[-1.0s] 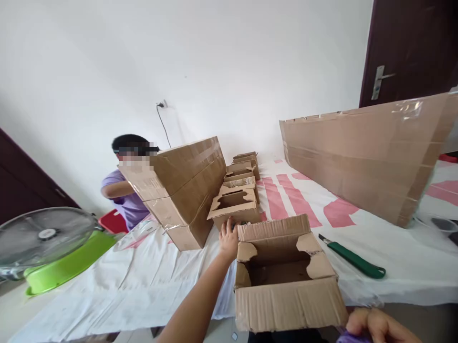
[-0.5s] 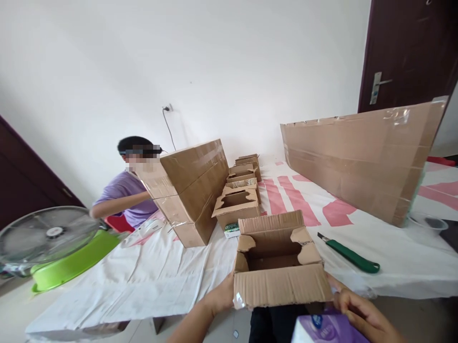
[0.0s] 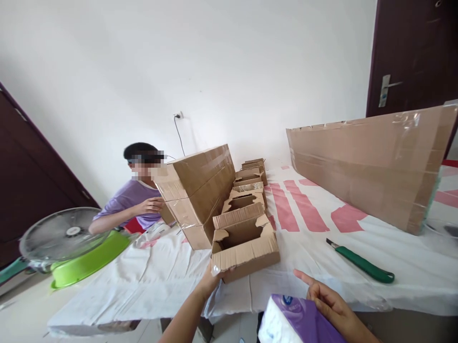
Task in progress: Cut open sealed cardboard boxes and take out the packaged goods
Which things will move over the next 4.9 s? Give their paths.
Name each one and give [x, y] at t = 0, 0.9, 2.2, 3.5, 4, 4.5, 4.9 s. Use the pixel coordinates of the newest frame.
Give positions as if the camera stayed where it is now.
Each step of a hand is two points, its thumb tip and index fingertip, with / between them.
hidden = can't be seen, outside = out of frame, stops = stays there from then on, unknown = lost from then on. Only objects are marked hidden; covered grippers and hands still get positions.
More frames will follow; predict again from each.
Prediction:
open empty cardboard box: [244, 245] [240, 240] [244, 240] [240, 214] stops
purple tissue pack: [297, 324] [281, 269] [247, 274] [240, 233] stops
small taped cardboard box: [167, 212] [167, 212] [167, 212] [167, 212] [178, 257] [206, 274] [256, 273]
green utility knife: [362, 263] [362, 263] [362, 263] [362, 263] [362, 263] [362, 263] [349, 256]
left hand: [232, 264]/[227, 249] [260, 268]/[249, 235] [233, 289]/[225, 272] [214, 255]/[213, 243] [151, 247]/[153, 244] [179, 266]/[178, 257] [217, 270]/[224, 257]
right hand: [314, 296]/[313, 308] [302, 251]/[299, 257] [262, 280]/[264, 259] [270, 277]/[265, 267] [270, 277]/[265, 270] [270, 279]/[267, 268] [347, 261]/[342, 250]

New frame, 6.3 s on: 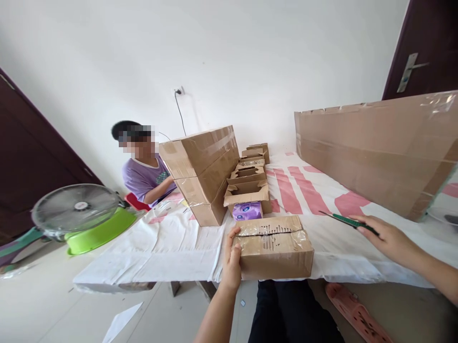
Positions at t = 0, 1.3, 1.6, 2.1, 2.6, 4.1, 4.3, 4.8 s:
green utility knife: [351, 222] [367, 245] [350, 234] [362, 240] stops
right hand: [358, 227]/[348, 219] [307, 235]/[305, 240] [354, 249]/[352, 254] [342, 256]/[337, 252] [320, 246]/[314, 228] [306, 259]/[305, 233] [305, 257]/[305, 232] [304, 259]/[301, 231]

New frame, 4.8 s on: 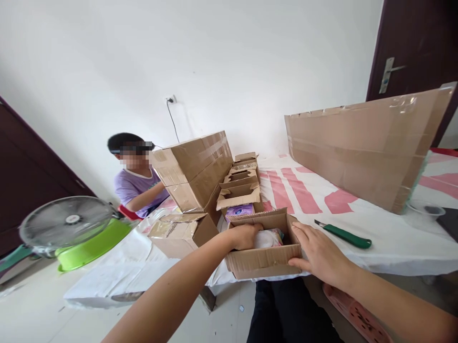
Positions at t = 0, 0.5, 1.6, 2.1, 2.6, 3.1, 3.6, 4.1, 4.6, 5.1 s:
small taped cardboard box: [263, 250] [256, 247] [241, 240] [241, 240] [241, 240] [241, 240] [239, 225] [239, 215] [238, 197] [236, 194]
pink and teal wet wipes pack: [267, 239] [264, 229] [256, 179] [246, 181] [276, 212] [258, 277] [246, 258] [250, 241] [245, 216] [243, 216]
left hand: [254, 250]/[264, 233] [255, 237]/[257, 216] [247, 174]/[243, 171] [241, 177]/[239, 178] [263, 227]/[249, 200] unknown
right hand: [293, 257]/[289, 230] [284, 256]/[281, 229] [264, 176]/[262, 172] [249, 177]/[250, 176] [289, 221]/[278, 209] [278, 290]/[266, 251] [254, 270]/[258, 243] [264, 261]/[269, 237] [266, 261]/[265, 240] [265, 264]/[261, 243]

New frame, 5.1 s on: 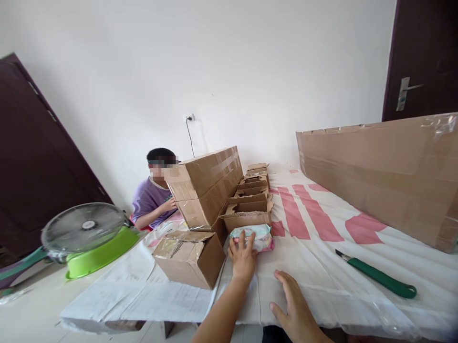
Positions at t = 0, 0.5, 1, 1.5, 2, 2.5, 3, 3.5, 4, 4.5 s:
green utility knife: [378, 275] [378, 275] [378, 275] [378, 275] [378, 275] [366, 269] [360, 258] [272, 274] [317, 270] [324, 266]
pink and teal wet wipes pack: [253, 238] [246, 230] stops
taped cardboard box with printed top: [190, 258] [190, 258] [206, 285] [197, 298] [280, 321] [282, 314] [277, 321] [280, 334] [276, 326] [276, 322]
left hand: [250, 252]/[253, 234] [251, 255]/[247, 235] [219, 301]/[218, 292] [186, 291]/[171, 277] [271, 317]/[275, 269] [277, 295]/[279, 266] [256, 302]/[258, 269] [252, 301]/[250, 260] [252, 301]/[253, 262] [252, 300]/[255, 264]
right hand: [278, 303]/[274, 275] [278, 302]/[273, 276] [277, 304]/[272, 282] [275, 304]/[272, 286] [312, 319]/[319, 280] [366, 270]/[362, 262] [369, 262]/[357, 252] [277, 278]/[266, 272] [322, 273]/[317, 274] [324, 273]/[312, 266]

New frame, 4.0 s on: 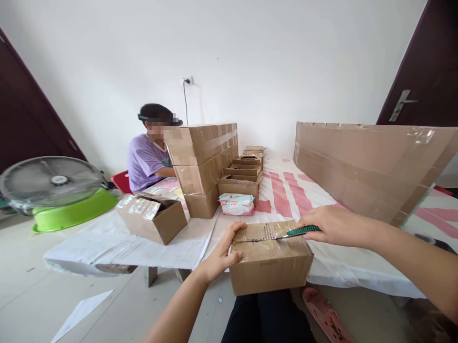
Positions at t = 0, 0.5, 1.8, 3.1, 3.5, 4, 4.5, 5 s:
green utility knife: [301, 231] [307, 228] hidden hidden hidden hidden hidden [326, 236]
right hand: [303, 234]/[299, 236] [305, 233]/[295, 230] [279, 234]/[271, 245] [297, 223]/[293, 222] [278, 231]/[269, 228] [274, 229]/[267, 230] [283, 233]/[281, 234] [328, 250]/[333, 253]

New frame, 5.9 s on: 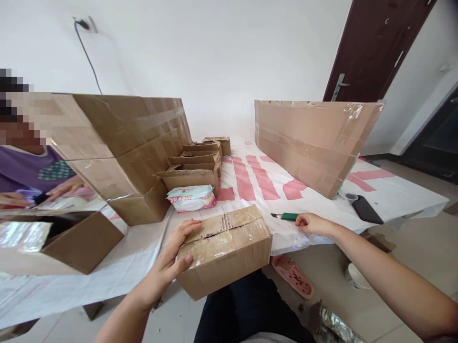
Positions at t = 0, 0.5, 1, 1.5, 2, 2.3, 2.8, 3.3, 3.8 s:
green utility knife: [290, 217] [289, 217] [311, 232] [311, 232] [311, 232] [311, 232] [311, 232] [311, 232] hidden
taped cardboard box with printed top: [224, 251] [225, 250] [231, 233] [227, 246] [232, 245] [228, 242] [217, 219] [202, 212] [200, 215]
red snack bag: hidden hidden hidden [227, 231] [225, 234] [220, 230] [210, 194] [227, 165] [213, 168]
left hand: [194, 249]/[202, 227] [194, 251]/[203, 228] [195, 226]/[191, 224] [175, 239]/[202, 254] [202, 272]/[213, 250] [195, 260]/[207, 239] [183, 227]/[187, 222] [175, 218]/[185, 215] [203, 168]/[197, 163]
right hand: [301, 232]/[297, 227] [299, 237]/[296, 227] [257, 220]/[255, 206] [258, 240]/[248, 243] [240, 237]/[238, 227] [233, 224]/[234, 226] [227, 181]/[225, 185] [243, 156]/[240, 159] [227, 158]/[223, 161]

